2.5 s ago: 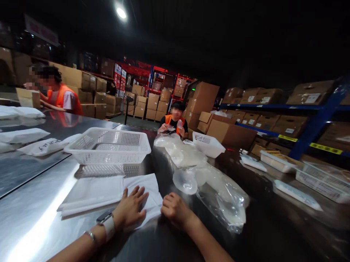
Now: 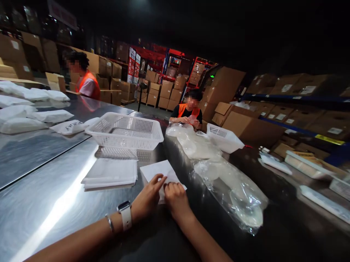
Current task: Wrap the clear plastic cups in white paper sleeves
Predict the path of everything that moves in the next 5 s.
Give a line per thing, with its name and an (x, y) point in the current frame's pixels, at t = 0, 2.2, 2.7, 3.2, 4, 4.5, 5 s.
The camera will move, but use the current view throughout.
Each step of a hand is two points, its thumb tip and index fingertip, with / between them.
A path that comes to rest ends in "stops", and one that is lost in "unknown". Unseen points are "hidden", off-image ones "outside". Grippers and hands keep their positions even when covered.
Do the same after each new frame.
white paper sleeve: (161, 178) (172, 182) (175, 190) (166, 187) (171, 185) (172, 189) (171, 206)
right hand: (169, 191)/(163, 190) (160, 197)/(160, 200) unknown

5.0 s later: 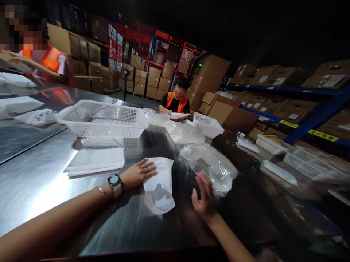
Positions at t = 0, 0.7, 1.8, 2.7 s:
white paper sleeve: (159, 184) (165, 186) (159, 180) (159, 172)
left hand: (148, 176)/(158, 174) (153, 191)/(164, 188) (150, 191)/(158, 188) (149, 166)/(146, 171)
right hand: (194, 191)/(195, 181) (178, 173)/(168, 170) (169, 193)/(164, 186) (176, 167)/(172, 173)

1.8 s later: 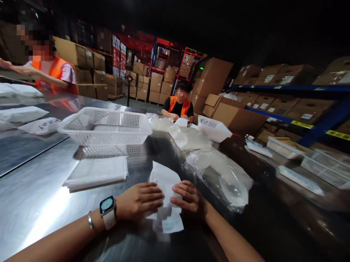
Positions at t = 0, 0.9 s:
white paper sleeve: (165, 195) (164, 185)
left hand: (155, 209)/(164, 205) (153, 178)/(150, 183)
right hand: (177, 211)/(171, 202) (184, 179)/(179, 185)

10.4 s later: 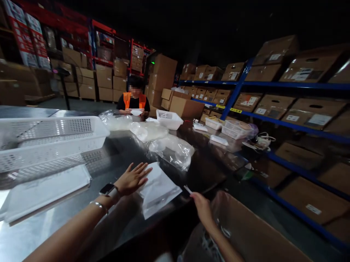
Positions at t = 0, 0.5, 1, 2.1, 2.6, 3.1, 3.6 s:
white paper sleeve: (157, 188) (163, 193) (165, 191) (123, 199) (117, 213) (115, 202) (117, 210)
left hand: (146, 179)/(152, 169) (144, 196)/(160, 196) (151, 200)/(162, 190) (96, 194)/(88, 208) (96, 245)/(110, 237) (86, 226)/(92, 237) (86, 224)/(91, 236)
right hand: (192, 194)/(187, 199) (210, 226)/(204, 218) (201, 229)/(198, 218) (146, 176)/(136, 180) (139, 216)/(129, 219) (142, 200)/(136, 208) (140, 196)/(142, 212)

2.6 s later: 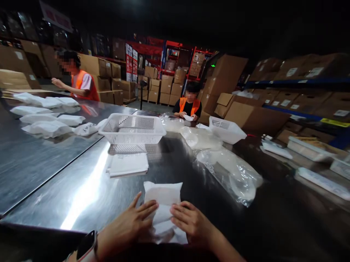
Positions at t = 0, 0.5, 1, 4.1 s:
white paper sleeve: (162, 210) (163, 199) (162, 206) (96, 118)
left hand: (144, 225)/(154, 227) (142, 206)/(143, 218) (142, 203)/(142, 215) (139, 166)/(141, 166)
right hand: (180, 226)/(170, 222) (187, 213)/(178, 217) (184, 206)/(183, 224) (239, 182)/(235, 183)

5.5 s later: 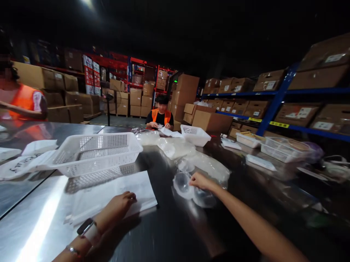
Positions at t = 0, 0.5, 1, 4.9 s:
white paper sleeve: (118, 196) (114, 196) (120, 197) (150, 212)
left hand: (131, 202)/(137, 205) (127, 205)/(132, 207) (132, 198)/(138, 199) (119, 211)/(135, 193)
right hand: (194, 179)/(197, 185) (175, 174)/(174, 173) (190, 185)/(186, 180) unknown

